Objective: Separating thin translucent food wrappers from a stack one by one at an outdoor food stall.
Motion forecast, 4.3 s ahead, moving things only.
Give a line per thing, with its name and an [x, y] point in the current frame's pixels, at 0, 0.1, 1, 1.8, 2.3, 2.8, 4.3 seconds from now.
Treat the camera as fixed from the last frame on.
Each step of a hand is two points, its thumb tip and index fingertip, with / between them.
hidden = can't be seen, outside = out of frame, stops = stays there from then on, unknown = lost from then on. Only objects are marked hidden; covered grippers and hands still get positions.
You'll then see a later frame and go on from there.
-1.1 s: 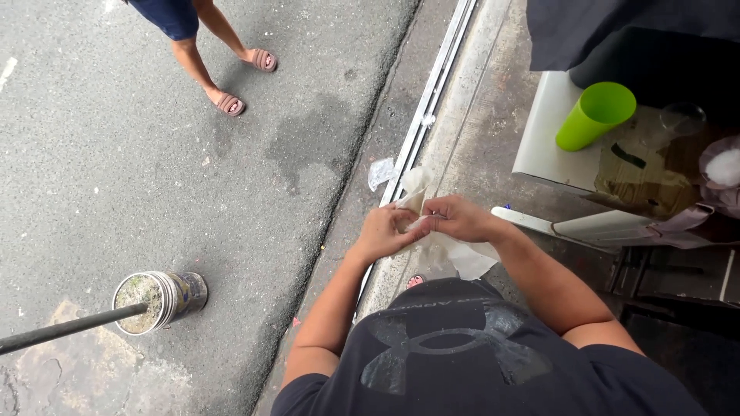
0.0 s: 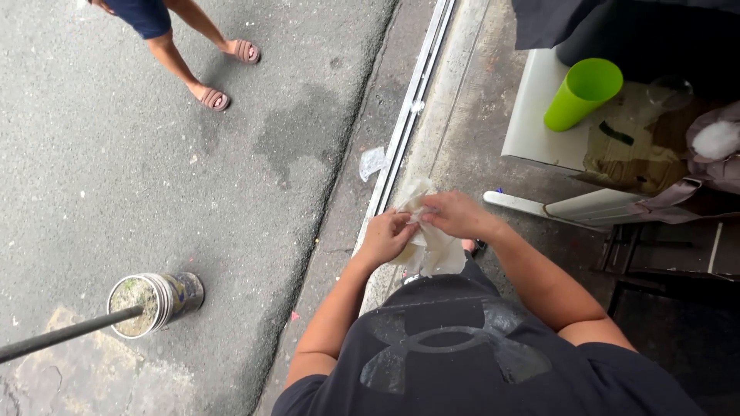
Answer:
thin translucent plastic wrapper: [432, 242] [435, 239] [425, 225] [430, 223] [439, 207] [485, 136] [502, 111]
clear plastic pouch of yellowish liquid: [406, 245] [405, 246] [397, 235] [391, 219] [411, 216] [421, 162] [465, 104]
left hand: [418, 222]/[410, 229] [421, 220]/[411, 229] [407, 203]/[397, 221] [408, 242]/[400, 218] [428, 207]/[418, 206] [438, 128]/[425, 142] [471, 76]/[462, 85]
right hand: [422, 218]/[429, 214] [419, 216]/[429, 211] [415, 188]/[423, 194] [438, 176]/[438, 194] [455, 165]/[453, 181] [520, 86]/[532, 101] [507, 43]/[504, 64]

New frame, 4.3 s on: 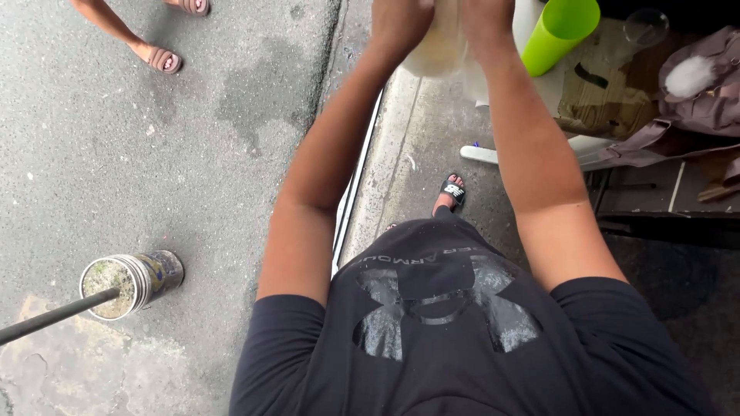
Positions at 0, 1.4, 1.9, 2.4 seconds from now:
thin translucent plastic wrapper: [472, 52] [409, 75] [382, 132] [381, 129]
clear plastic pouch of yellowish liquid: [432, 46] [372, 104] [373, 151] [361, 140]
left hand: [437, 12]/[429, 23] [370, 65]/[375, 80] [363, 118]/[375, 123] [371, 100]/[364, 117]
right hand: outside [447, 25]/[453, 32] [374, 65]/[379, 91] [368, 82]/[376, 105]

